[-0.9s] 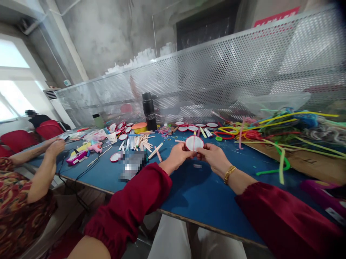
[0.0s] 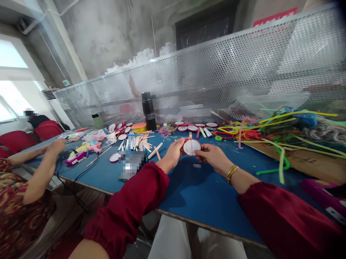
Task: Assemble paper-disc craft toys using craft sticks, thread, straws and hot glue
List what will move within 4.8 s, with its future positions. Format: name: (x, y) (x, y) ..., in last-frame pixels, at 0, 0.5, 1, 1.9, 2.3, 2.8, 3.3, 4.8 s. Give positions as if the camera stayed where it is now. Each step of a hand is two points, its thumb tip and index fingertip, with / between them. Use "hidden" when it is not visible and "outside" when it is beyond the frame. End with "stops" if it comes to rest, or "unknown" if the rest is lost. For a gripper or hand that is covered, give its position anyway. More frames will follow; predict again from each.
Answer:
left hand: (187, 138)/(192, 140) (189, 143)/(192, 143) (189, 142)/(192, 143) (191, 145)/(191, 145) (189, 144)/(191, 144) (190, 148)/(191, 146) (191, 152)/(191, 150) (193, 149)/(192, 148)

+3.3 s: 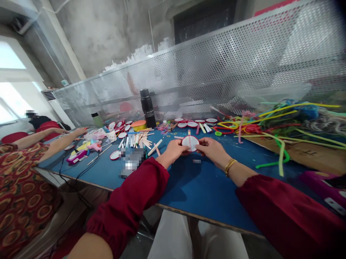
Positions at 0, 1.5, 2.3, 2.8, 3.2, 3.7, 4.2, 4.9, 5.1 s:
left hand: (190, 148)/(191, 146) (192, 145)/(192, 144) (189, 140)/(188, 140) (195, 150)/(193, 149) (195, 149)/(192, 150) (185, 136)/(190, 137) (188, 137)/(190, 138) (192, 140)/(193, 141) (195, 147)/(193, 143)
right hand: (194, 147)/(195, 145) (193, 147)/(197, 146) (191, 150)/(193, 148) (197, 140)/(198, 142) (194, 141)/(196, 143) stops

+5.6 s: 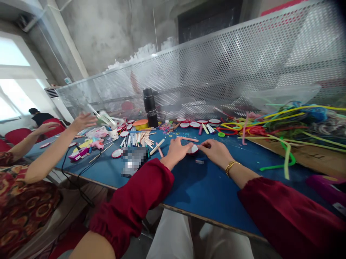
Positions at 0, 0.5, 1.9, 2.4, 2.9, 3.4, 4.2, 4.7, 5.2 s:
thin pale straw: hidden (188, 139) (200, 132) (183, 139) (188, 133) (211, 138) (223, 139) (213, 140) (202, 141)
white and green straw wrapper: hidden (188, 139) (200, 130) (183, 139) (191, 138) (205, 141) (215, 141) (206, 142) (180, 134)
right hand: (198, 146)/(202, 148) (201, 147)/(201, 148) (200, 139)/(198, 142) (188, 148)/(188, 156) (195, 143)/(195, 153) (215, 126)/(213, 135) (239, 126)/(233, 132) (217, 129)/(215, 133) (218, 133)/(220, 136)

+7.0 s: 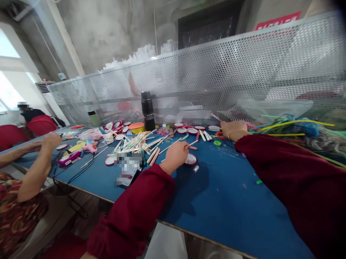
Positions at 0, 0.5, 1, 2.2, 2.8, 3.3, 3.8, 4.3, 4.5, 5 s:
thin pale straw: (183, 149) (175, 148) (181, 141) (193, 141) stops
scissors with red and yellow handles: (222, 135) (226, 132) (221, 155) (215, 164) (217, 164) (217, 164) (216, 162) stops
left hand: (187, 146)/(190, 151) (191, 144)/(193, 147) (189, 137)/(194, 136) (200, 143)/(200, 151) (200, 144)/(201, 148) (201, 143)/(198, 151) (200, 144)/(201, 146) stops
right hand: (222, 126)/(223, 128) (223, 132)/(222, 132) (209, 159)/(214, 145) (202, 162)/(205, 152) (202, 162)/(205, 153) stops

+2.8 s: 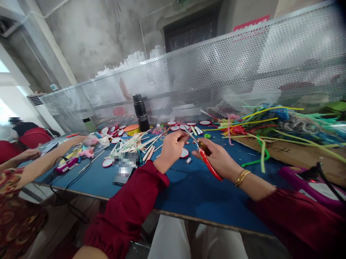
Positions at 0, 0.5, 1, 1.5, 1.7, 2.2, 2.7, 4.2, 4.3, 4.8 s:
thin pale straw: (183, 137) (183, 134) (184, 136) (184, 135) (186, 136) (184, 135) (184, 137) (196, 143) stops
scissors with red and yellow handles: (202, 150) (202, 150) (201, 149) (202, 150) (202, 149) (201, 149) (200, 150) (217, 161) stops
left hand: (188, 136)/(189, 140) (189, 135)/(187, 142) (188, 136)/(190, 138) (188, 136)/(189, 141) (189, 137)/(188, 140) (187, 137)/(190, 140) (188, 137)/(189, 143) (197, 144)/(195, 151) (198, 145)/(196, 152) (194, 142)/(193, 148)
right hand: (191, 151)/(194, 144) (192, 152)/(194, 144) (193, 151)/(196, 146) (192, 151)/(196, 146) (192, 151)/(195, 148) (192, 151)/(195, 147) (192, 153)/(195, 149) (195, 141)/(200, 151) (197, 142)/(202, 151) (201, 143)/(205, 150)

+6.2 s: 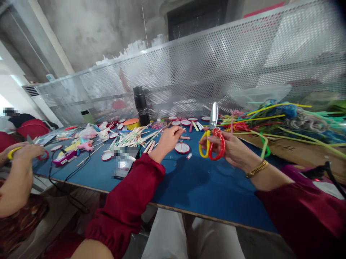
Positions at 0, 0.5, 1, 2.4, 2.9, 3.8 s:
thin pale straw: (181, 129) (181, 130) (183, 132) (187, 134) stops
scissors with red and yellow handles: (212, 132) (202, 144) (203, 145) (202, 147) stops
left hand: (183, 129)/(185, 133) (185, 130)/(185, 136) (187, 132)/(188, 139) (190, 135)/(192, 139) (189, 136)/(191, 139) (193, 138)/(190, 141)
right hand: (206, 137)/(204, 133) (195, 147)/(196, 138) (194, 149)/(197, 139) (195, 148)/(198, 146) (195, 148)/(197, 143) (193, 149)/(197, 149)

